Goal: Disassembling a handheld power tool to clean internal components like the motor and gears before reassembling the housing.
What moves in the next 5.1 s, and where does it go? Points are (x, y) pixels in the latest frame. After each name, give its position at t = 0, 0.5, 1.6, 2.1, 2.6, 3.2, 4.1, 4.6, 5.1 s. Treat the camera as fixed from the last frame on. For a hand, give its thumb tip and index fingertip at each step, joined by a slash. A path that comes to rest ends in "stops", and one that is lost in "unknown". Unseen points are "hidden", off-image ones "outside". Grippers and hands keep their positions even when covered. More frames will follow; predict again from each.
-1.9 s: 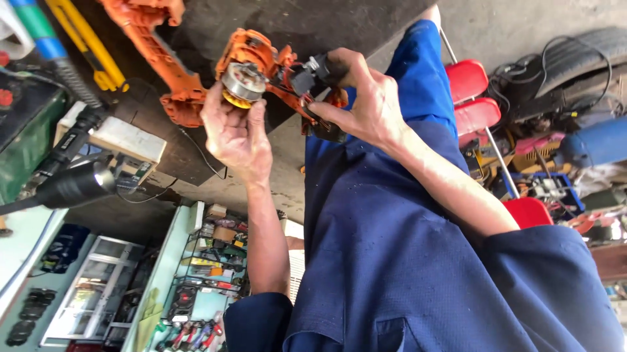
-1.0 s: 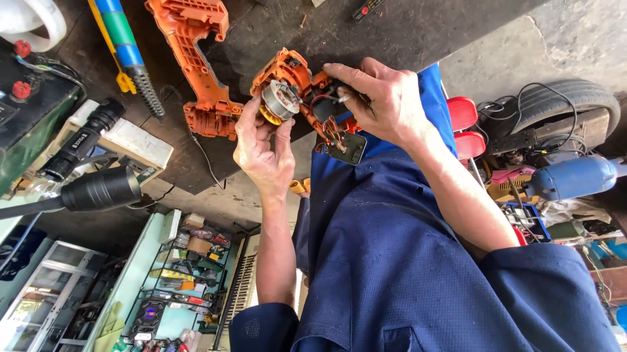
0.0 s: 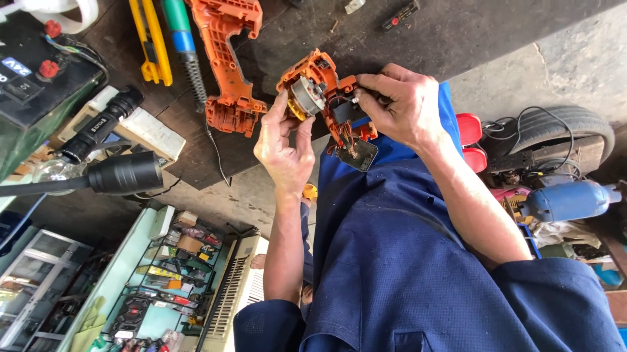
opened orange power tool with motor and wired switch: (325, 101) (323, 104) (319, 112) (322, 109) (333, 109) (328, 110) (304, 124) (303, 128) (311, 120)
left hand: (309, 114)/(284, 97) (305, 118)/(282, 100) (301, 124)/(278, 107) (305, 118)/(280, 96) (329, 119)/(293, 88) (311, 105)/(291, 89) (282, 124)/(265, 103) (287, 114)/(271, 106) (297, 120)/(272, 109)
right hand: (361, 87)/(358, 81) (361, 90)/(358, 81) (356, 92)/(353, 86) (362, 94)/(354, 85) (360, 92)/(355, 83) (353, 100)/(358, 72) (302, 107)/(288, 92) unknown

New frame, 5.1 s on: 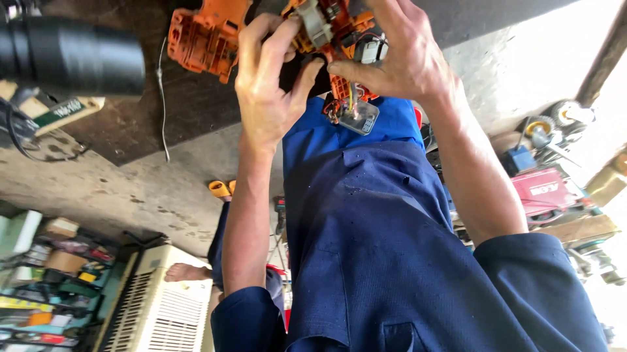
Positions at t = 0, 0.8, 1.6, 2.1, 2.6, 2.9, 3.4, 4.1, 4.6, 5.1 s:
opened orange power tool with motor and wired switch: (338, 51) (346, 37) (346, 28) (343, 24) (345, 26) (341, 37) (336, 58) (330, 59) (333, 60) (333, 63)
left hand: (316, 53)/(297, 24) (346, 30)/(324, 1) (340, 20)/outside (344, 14)/outside (371, 7)/(325, 5) (355, 33)/outside (299, 73)/(279, 42) (291, 46)/(280, 14) (310, 57)/(282, 13) (298, 45)/(288, 8)
right hand: (331, 58)/outside (371, 62)/(383, 60) (364, 58)/(373, 55) (365, 58)/(370, 54) (360, 62)/(366, 54) (358, 67)/(373, 67) (377, 57)/(386, 59) (309, 31)/(307, 9) (315, 28)/(311, 13) (325, 23)/(325, 27)

